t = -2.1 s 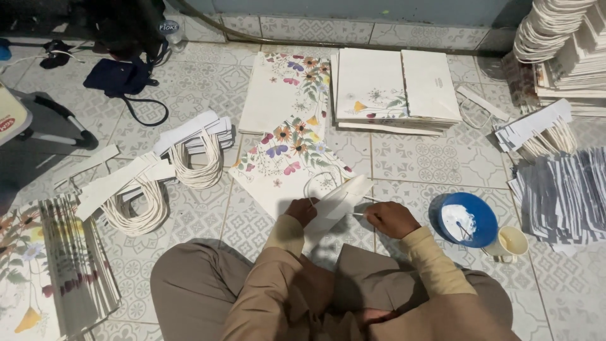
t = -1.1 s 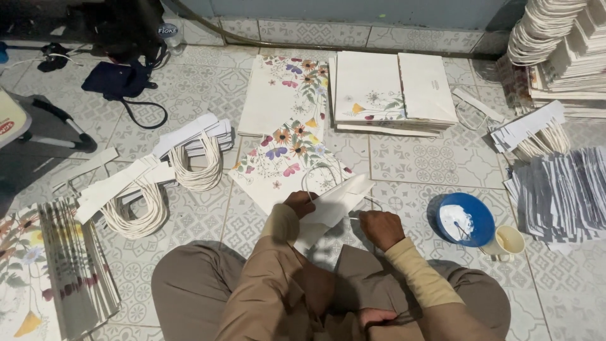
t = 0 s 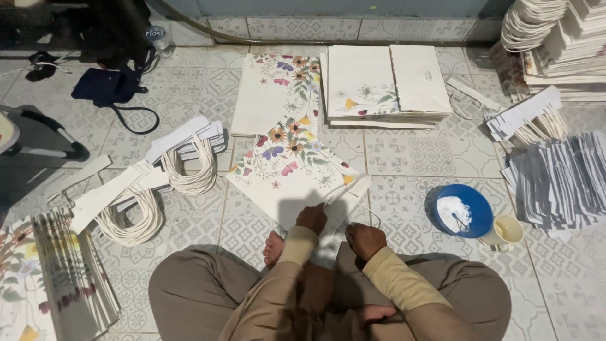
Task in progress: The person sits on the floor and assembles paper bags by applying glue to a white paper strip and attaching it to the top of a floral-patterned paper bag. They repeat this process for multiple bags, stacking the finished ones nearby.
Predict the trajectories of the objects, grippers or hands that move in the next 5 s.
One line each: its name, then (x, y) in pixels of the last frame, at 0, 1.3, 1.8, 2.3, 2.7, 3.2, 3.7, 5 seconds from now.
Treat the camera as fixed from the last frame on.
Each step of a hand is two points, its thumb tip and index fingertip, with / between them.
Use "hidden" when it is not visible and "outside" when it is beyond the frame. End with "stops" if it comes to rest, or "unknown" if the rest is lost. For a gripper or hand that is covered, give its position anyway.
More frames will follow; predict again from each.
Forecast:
white paper strip with cord handle: (348, 214) (350, 216) (350, 217) (345, 221) (344, 222) (345, 222) (345, 222) (358, 223)
left hand: (322, 214)/(324, 207) (323, 222)/(329, 210) (324, 224)/(329, 211) (323, 223)/(329, 210) (323, 222)/(328, 210) (325, 222)/(329, 210) (325, 224)/(330, 211) (335, 227)/(335, 213)
right hand: (349, 233)/(350, 233) (374, 216)/(367, 208) (375, 217)/(365, 209) (350, 236)/(342, 230) (350, 238)/(342, 232) (351, 239)/(342, 233) (350, 238)/(342, 232) (378, 210)/(373, 198)

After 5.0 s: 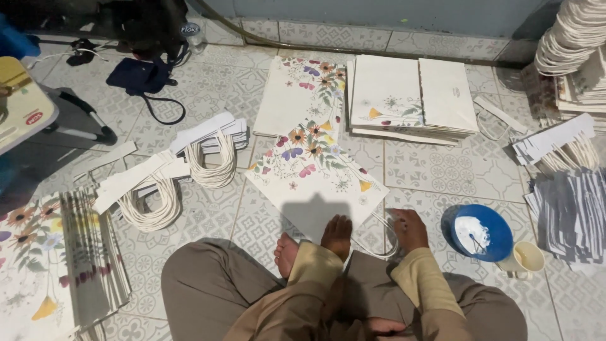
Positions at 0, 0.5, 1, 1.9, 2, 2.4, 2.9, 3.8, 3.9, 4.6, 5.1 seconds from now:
floral paper bag with handles: (314, 186) (314, 181) (315, 180) (315, 183) (317, 182) (318, 186) (318, 185) (348, 102) (345, 84) (309, 92) (306, 98)
white paper strip with cord handle: (373, 233) hidden hidden (373, 236) (373, 236) (373, 236) (373, 236) (356, 202) (341, 187) (299, 147) (297, 156)
left hand: (349, 235)/(351, 221) (350, 227)/(353, 212) (357, 221)/(360, 199) (362, 217)/(368, 201) (362, 217)/(368, 201) (362, 224)/(369, 207) (359, 223)/(364, 205) (317, 186)/(303, 175) (302, 164)/(288, 151) (266, 119)/(261, 103) (272, 135)/(257, 121)
right hand: (395, 222)/(391, 209) (358, 226)/(352, 210) (363, 231)/(359, 215) (386, 221)/(385, 210) (375, 212)/(374, 198) (366, 193)/(374, 176) (370, 193)/(379, 180) (414, 135)/(422, 129) (408, 123)/(418, 115) (330, 118)/(343, 108) (321, 136)/(340, 125)

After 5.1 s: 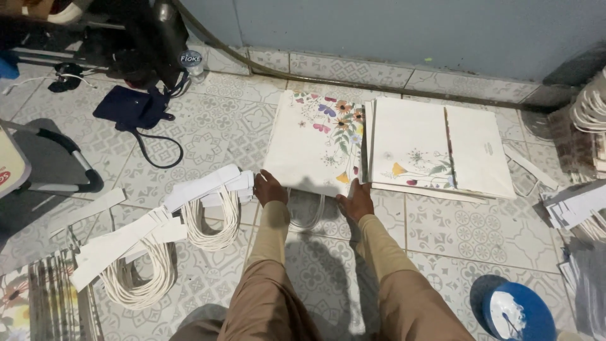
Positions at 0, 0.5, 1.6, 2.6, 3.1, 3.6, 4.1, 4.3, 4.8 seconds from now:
folded floral paper bag: (439, 148) (439, 148) (444, 142) (404, 239) (342, 265) (344, 274) stops
left hand: (277, 184)/(261, 168) (346, 174)/(327, 155) (383, 194)/(382, 177) (308, 252)/(263, 217) (297, 300)/(275, 290) (287, 294)/(263, 280) (122, 305)/(94, 305) (123, 282)/(109, 281) (122, 281)/(116, 278)
right hand: (335, 195)/(356, 179) (411, 178)/(418, 163) (533, 178)/(531, 174) (497, 233)/(489, 215) (325, 224)/(326, 212) (318, 218)/(310, 206) (163, 278)/(155, 261) (151, 267)/(144, 248) (149, 268)/(148, 247)

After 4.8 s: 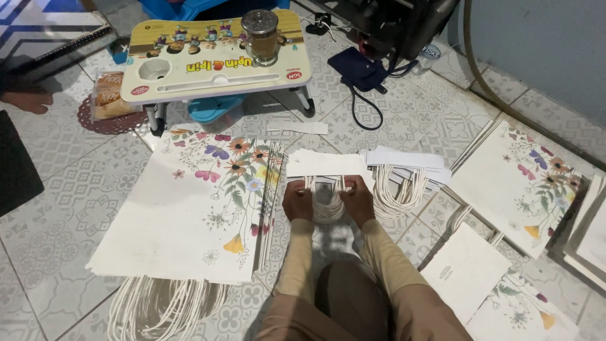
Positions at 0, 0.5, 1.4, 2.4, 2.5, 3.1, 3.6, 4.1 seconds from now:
white paper strip with cord handle: (327, 167) (340, 167) outside (482, 329) (484, 330) outside outside outside
left hand: (307, 190)/(304, 185) (322, 184)/(317, 180) (497, 335)/(496, 337) outside outside outside outside outside
right hand: (339, 194)/(343, 179) (359, 201)/(365, 186) outside outside outside outside outside outside

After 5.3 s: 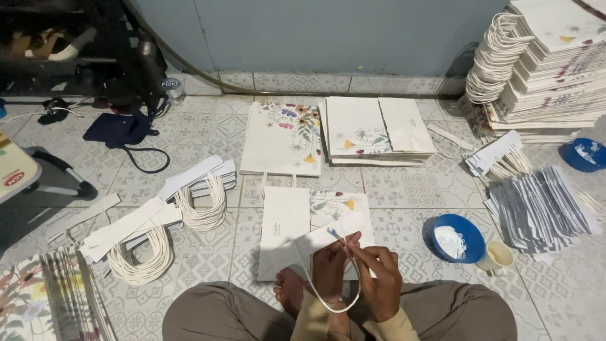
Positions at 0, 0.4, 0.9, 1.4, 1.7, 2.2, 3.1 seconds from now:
small glue brush: (341, 241) (352, 232) (366, 226) (333, 243) (364, 231) (336, 242) (363, 226)
right hand: (354, 260)/(351, 246) (362, 253)/(360, 240) (377, 249)/(374, 234) (348, 266)/(341, 248) (375, 253)/(371, 238) (353, 266)/(349, 248) (371, 248)/(370, 236)

